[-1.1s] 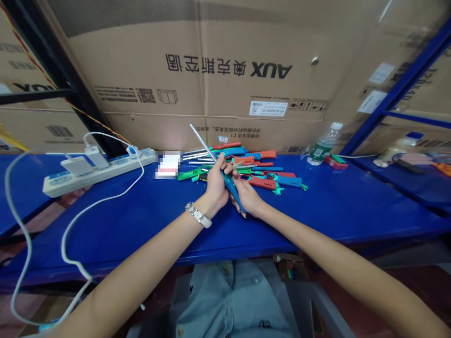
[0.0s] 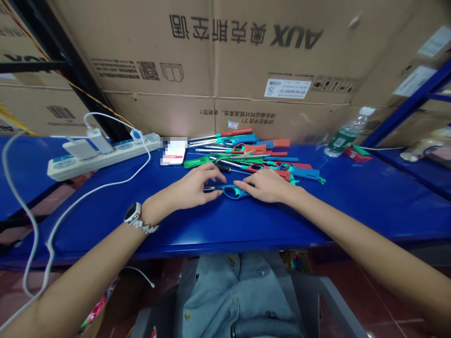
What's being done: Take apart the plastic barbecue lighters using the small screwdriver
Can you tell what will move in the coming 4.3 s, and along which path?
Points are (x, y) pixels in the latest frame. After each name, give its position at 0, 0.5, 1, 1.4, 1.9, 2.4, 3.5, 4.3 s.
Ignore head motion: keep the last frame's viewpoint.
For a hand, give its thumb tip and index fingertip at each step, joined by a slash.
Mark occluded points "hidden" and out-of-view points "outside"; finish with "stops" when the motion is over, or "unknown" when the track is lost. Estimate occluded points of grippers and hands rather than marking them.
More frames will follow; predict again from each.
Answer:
left hand: (221, 192)/(225, 184) (220, 193)/(224, 188) (220, 192)/(223, 186) (219, 191)/(223, 186) (220, 193)/(221, 194) (216, 192)/(220, 195) (213, 191)/(213, 194) (211, 191)/(212, 189)
right hand: (234, 184)/(250, 195) (231, 199)/(229, 189) (231, 199)/(227, 188) (233, 183)/(230, 173) (232, 188)/(229, 179) (232, 189)/(229, 180) (232, 199)/(225, 188) (229, 196)/(221, 190)

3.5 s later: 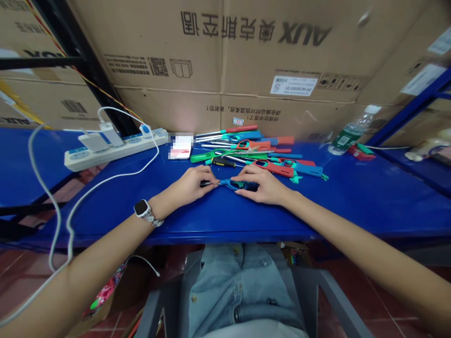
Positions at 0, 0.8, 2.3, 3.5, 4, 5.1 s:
blue barbecue lighter: (226, 183) (224, 183) (228, 183) (233, 185) (232, 177) (180, 161)
left hand: (219, 184)/(219, 187) (217, 184)/(218, 183) (218, 185)/(222, 186) (228, 185)/(227, 185) (223, 170)/(216, 168) (206, 135)/(187, 151)
right hand: (237, 192)/(231, 182) (235, 189)/(227, 184) (238, 191)/(232, 183) (241, 179)/(246, 178) (240, 176)/(253, 188) (217, 166)/(216, 165)

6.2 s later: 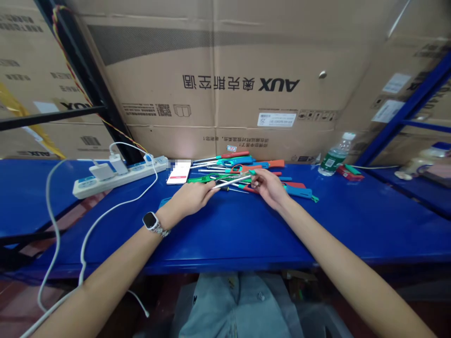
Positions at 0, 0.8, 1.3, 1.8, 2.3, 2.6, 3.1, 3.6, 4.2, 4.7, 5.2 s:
blue barbecue lighter: (197, 192) (194, 196) (195, 196) (196, 196) (208, 195) (213, 195) (226, 184) (228, 188) (237, 178) (241, 170) (223, 204)
small teal plastic collar: (253, 173) (243, 177) (245, 180) (243, 181) (225, 191) (230, 186) (239, 179) (239, 183) (246, 169) (235, 155) hidden
left hand: (219, 189)/(212, 194) (219, 190)/(213, 195) (218, 191)/(212, 196) (219, 191)/(213, 197) (221, 200)/(221, 189) (223, 201)/(228, 182) (216, 192)/(213, 188) (218, 195)/(216, 191) (224, 195)/(226, 191) (225, 184)/(225, 189) (232, 216)/(232, 201)
right hand: (255, 170)/(258, 175) (245, 175)/(248, 176) (246, 174)/(249, 179) (244, 174)/(250, 181) (225, 190)/(229, 190) (215, 196)/(224, 195) (241, 174)/(243, 178) (235, 179)/(241, 186) (221, 192)/(224, 188) (234, 182)/(236, 179) (229, 212)/(228, 202)

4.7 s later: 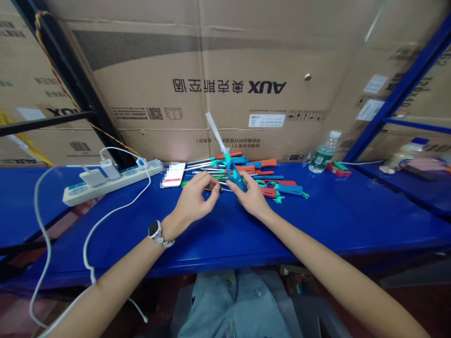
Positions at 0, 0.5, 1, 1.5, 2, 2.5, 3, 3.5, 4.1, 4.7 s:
blue barbecue lighter: (233, 171) (217, 205) (213, 206) (210, 207) (209, 207) (206, 210) (201, 204) stops
black and yellow screwdriver: (217, 188) (217, 188) (214, 186) (214, 186) (217, 157) (221, 172) (240, 163) (248, 164) stops
left hand: (218, 186)/(218, 190) (226, 216)/(226, 201) (217, 215)/(216, 205) (214, 215)/(214, 205) (210, 202)/(212, 203) (207, 207)/(207, 201) (208, 209)/(206, 199) (229, 193)/(225, 185) (224, 191)/(223, 193) (224, 191)/(223, 195)
right hand: (227, 183)/(229, 180) (223, 212)/(222, 202) (227, 190)/(219, 189) (217, 192)/(218, 189) (211, 163)/(220, 164) (209, 177)/(215, 177) (226, 165)/(234, 167) (235, 163)/(241, 165) (233, 166)/(242, 167) (233, 166)/(241, 168)

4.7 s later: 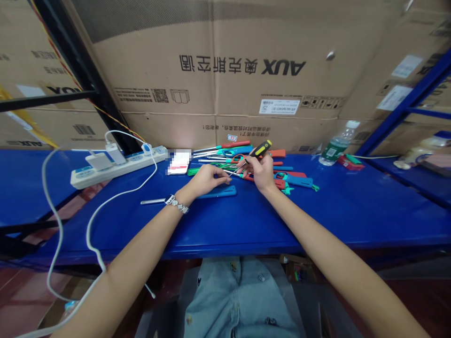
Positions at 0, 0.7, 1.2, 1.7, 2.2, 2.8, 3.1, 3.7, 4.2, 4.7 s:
black and yellow screwdriver: (258, 152) (250, 154) (244, 155) (241, 156) (234, 154) (233, 151) (239, 154) (231, 155) stops
left hand: (231, 179)/(230, 183) (232, 195)/(230, 189) (233, 195)/(230, 188) (232, 194)/(229, 188) (233, 159)/(231, 153) (240, 149)/(237, 145) (249, 141)/(236, 139) (238, 143)/(240, 139) (241, 143)/(243, 147) (242, 144)/(243, 146)
right hand: (243, 153)/(251, 156) (236, 157)/(244, 156) (233, 161)/(240, 159) (227, 165)/(237, 162) (224, 165)/(229, 164) (227, 166)/(236, 168) (227, 164)/(241, 163) (224, 166)/(231, 169) (223, 166)/(227, 164) (222, 166)/(229, 162)

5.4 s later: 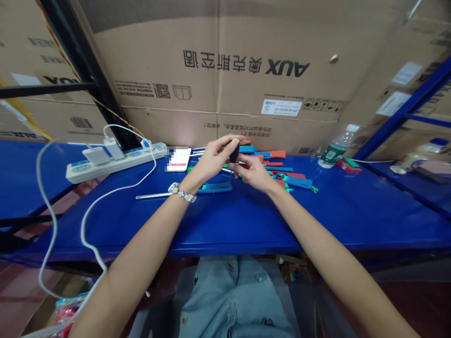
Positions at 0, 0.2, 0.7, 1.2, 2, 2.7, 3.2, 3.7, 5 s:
black and yellow screwdriver: (234, 154) (233, 155) (235, 154) (234, 155) (234, 156) (234, 156) (236, 154) (232, 153) (238, 183)
left hand: (243, 142)/(244, 143) (247, 144)/(237, 141) (247, 144)/(237, 140) (247, 144)/(236, 141) (243, 142)/(247, 145) (241, 138)/(245, 140) (224, 190)/(226, 183) (229, 190)/(227, 187) (218, 189)/(219, 183)
right hand: (225, 164)/(231, 166) (219, 165)/(239, 165) (222, 161)/(241, 165) (220, 164)/(234, 166) (228, 164)/(230, 169) (228, 165)/(229, 167) (228, 165)/(229, 164) (220, 164)/(226, 159) (237, 191)/(245, 191)

